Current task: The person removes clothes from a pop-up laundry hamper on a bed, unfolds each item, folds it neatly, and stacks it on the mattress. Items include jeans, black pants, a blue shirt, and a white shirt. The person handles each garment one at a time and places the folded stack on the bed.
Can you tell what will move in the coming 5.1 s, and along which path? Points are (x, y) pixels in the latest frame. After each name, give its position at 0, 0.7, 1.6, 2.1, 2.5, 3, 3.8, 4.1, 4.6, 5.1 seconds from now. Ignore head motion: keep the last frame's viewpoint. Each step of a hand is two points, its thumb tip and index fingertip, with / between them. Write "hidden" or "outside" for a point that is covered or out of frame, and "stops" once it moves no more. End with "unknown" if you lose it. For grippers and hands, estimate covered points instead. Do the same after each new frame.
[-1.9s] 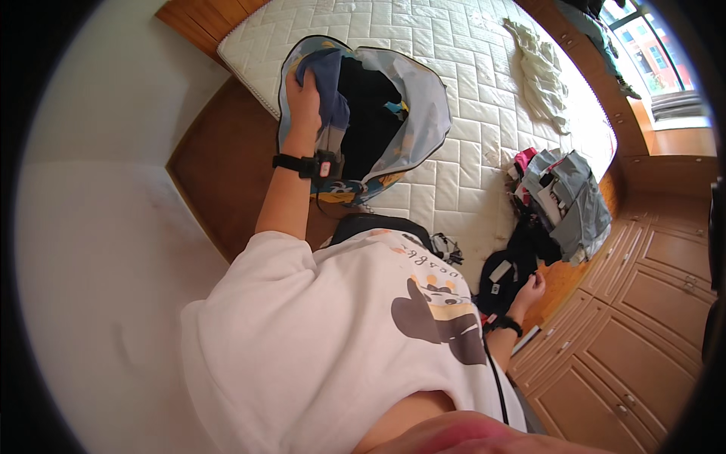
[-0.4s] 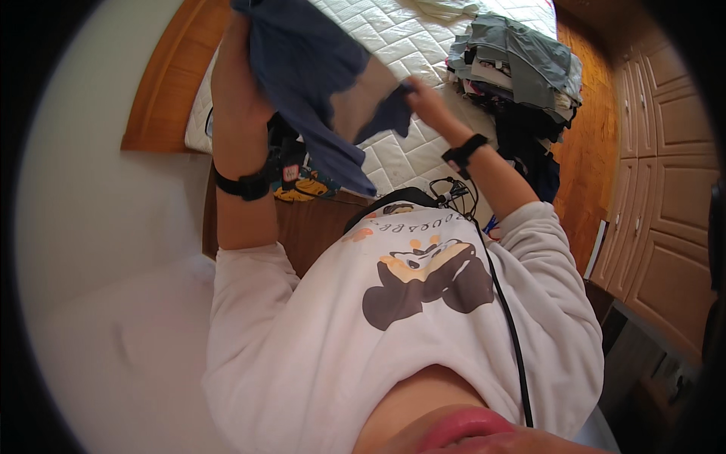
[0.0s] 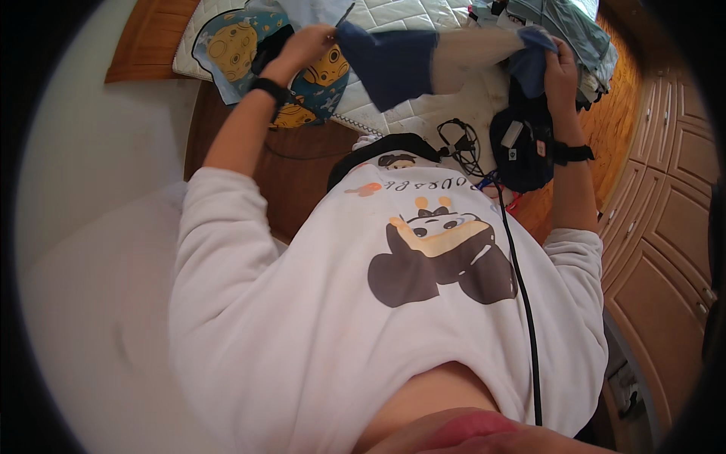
blue and white shirt: (437, 61) (562, 63) (481, 26) (420, 52) (429, 75) (462, 66) (472, 29) (467, 33) (499, 50) (566, 25)
left hand: (337, 35)/(338, 32) outside outside (376, 26)/(426, 19) (379, 35)/(402, 41) (380, 29)/(396, 34) outside (489, 71)/(500, 68) (480, 65)/(502, 55) (519, 11)/(531, 8)
right hand: (549, 44)/(542, 35) (637, 125)/(626, 110) (569, 134)/(550, 119) (456, 100)/(441, 59) (526, 65)/(506, 58) (556, 87)/(546, 79) (557, 56)/(553, 62) (496, 46)/(484, 47) (528, 86)/(529, 83) (592, 105)/(593, 94)

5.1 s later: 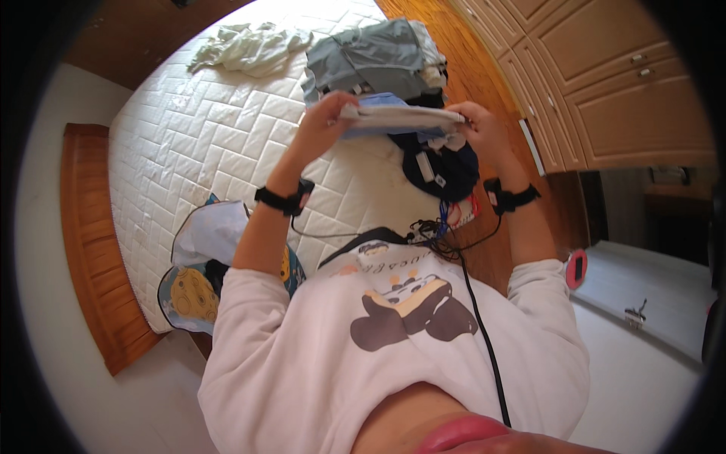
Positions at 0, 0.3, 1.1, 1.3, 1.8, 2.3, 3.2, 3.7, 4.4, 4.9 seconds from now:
blue and white shirt: (397, 117) (409, 71) (371, 62) (370, 62) (359, 64) (361, 72) stops
black garment with ring logo: (235, 290) (235, 290) (235, 290) (235, 290) (235, 290) (235, 290) (253, 268) (212, 278) (239, 284) (344, 186)
left hand: (352, 117)/(356, 104) (342, 63)/(346, 53) (368, 70)/(353, 50) (369, 69)/(354, 49) (323, 140)/(307, 128) (205, 280)/(205, 272) (255, 266)/(247, 269) (174, 299)/(175, 295) (174, 320)/(174, 295) (221, 263)/(230, 251)
right hand: (457, 119)/(450, 109) (448, 55)/(439, 45) (370, 71)/(379, 49) (370, 72)/(378, 49) (377, 68)/(383, 45) (478, 124)/(483, 111) (531, 206)/(544, 195) (473, 164)/(479, 153) (301, 268)/(281, 249) (433, 61)/(392, 54)

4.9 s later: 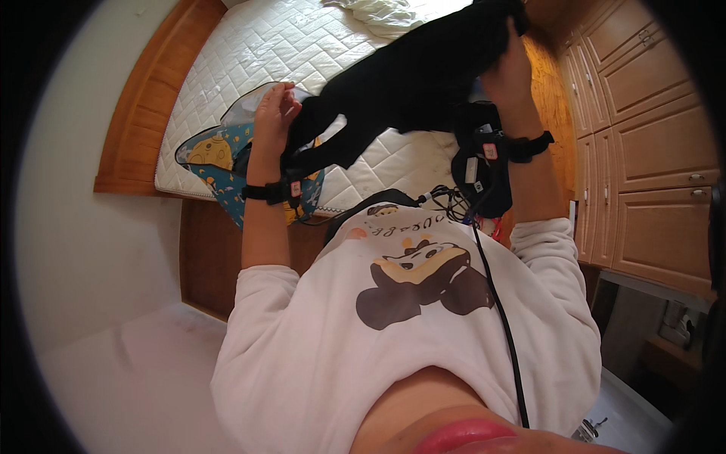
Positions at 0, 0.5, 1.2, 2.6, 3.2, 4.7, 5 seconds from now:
black garment with ring logo: (408, 79) (511, 86) (410, 139) (417, 141) (433, 140) (426, 121) (444, 113)
left hand: (279, 85)/(292, 84) (359, 162)/(352, 160) (391, 97)/(419, 110) (326, 120)/(336, 115) (438, 107)/(458, 110) (403, 134)/(408, 117) (439, 153)/(436, 138)
right hand: (504, 24)/(481, 12) (611, 51)/(591, 34) (434, 170)/(424, 164) (509, 131)/(494, 128) (459, 149)/(454, 140) (428, 113)/(424, 110) (386, 107)/(383, 108)

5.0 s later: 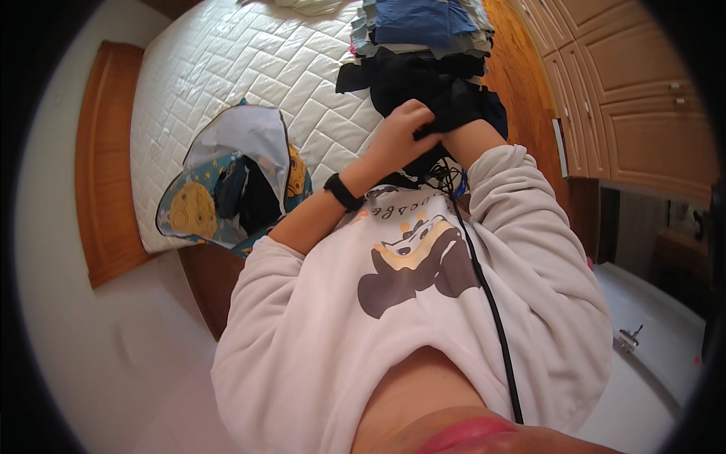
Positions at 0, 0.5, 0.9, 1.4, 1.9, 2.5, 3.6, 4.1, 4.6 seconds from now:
black garment with ring logo: (429, 91) (399, 97) (428, 86) (374, 93) (398, 98) (399, 121) (360, 98) (402, 89) (374, 95)
left hand: (438, 139)/(430, 123) (298, 75)/(312, 75) (303, 63)/(316, 57) (373, 89)/(349, 38) (335, 101)/(340, 94) (392, 101)/(413, 107) (270, 124)/(277, 117) (288, 91)/(297, 84) (356, 90)/(363, 83)
right hand: (365, 103)/(360, 104) (490, 108)/(477, 77) (601, 99)/(601, 105) (392, 60)/(385, 56) (448, 50)/(441, 46) (397, 131)/(385, 123) (468, 67)/(458, 61) (528, 88)/(534, 87) (402, 125)/(403, 88)

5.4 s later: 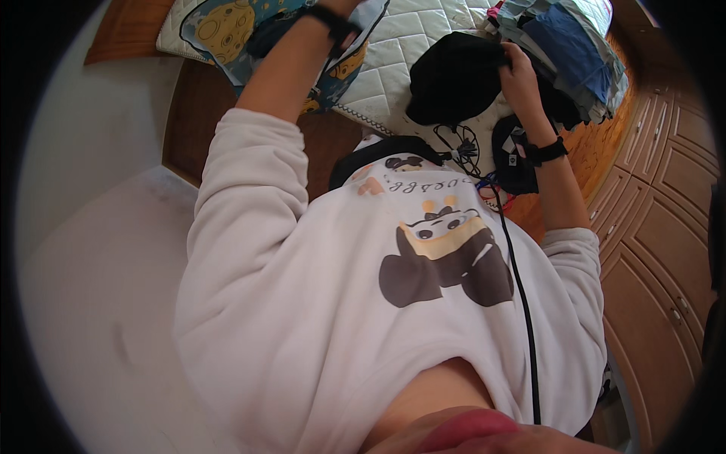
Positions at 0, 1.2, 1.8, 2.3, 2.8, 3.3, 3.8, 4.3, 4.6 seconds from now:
black garment with ring logo: (456, 77) (529, 55) (519, 57) (467, 99) (570, 89) (478, 136) (492, 134) (532, 125) (534, 115)
right hand: (501, 62)/(500, 45) (695, 149)/(697, 136) unknown

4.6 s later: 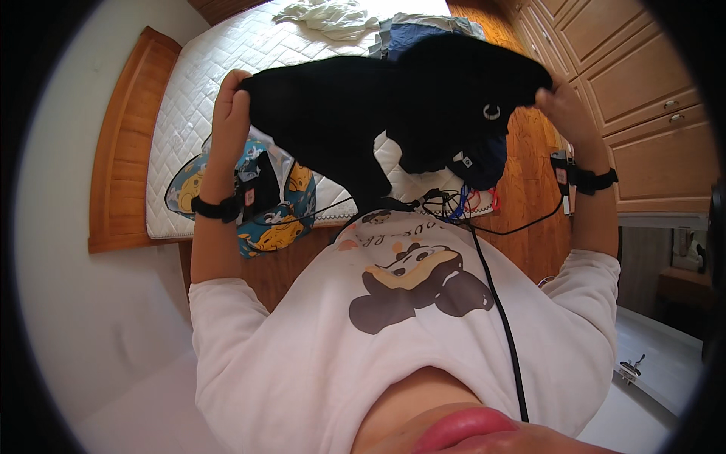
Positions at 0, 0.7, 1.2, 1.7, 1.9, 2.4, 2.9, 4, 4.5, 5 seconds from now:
black garment with ring logo: (397, 100) (374, 55) (388, 29) (428, 63) (448, 84) (380, 164) (406, 100) (388, 82) (421, 48) (437, 38)
left hand: (247, 90)/(256, 82) (316, 31)/(319, 34) (336, 77)/(318, 65) (355, 107)/(353, 85) (338, 122)/(336, 109) (353, 134)/(372, 140) (368, 103)/(368, 86) (393, 123)/(375, 89) (359, 71)/(359, 63) (404, 23)/(391, 6)
right hand: (526, 88)/(513, 66) (422, 15)/(420, 24) outside outside (606, 11)/outside (420, 140)/(408, 135) (446, 94)/(446, 81) (383, 67)/(383, 58) (468, 16)/(467, 18) (483, 31)/(496, 27)

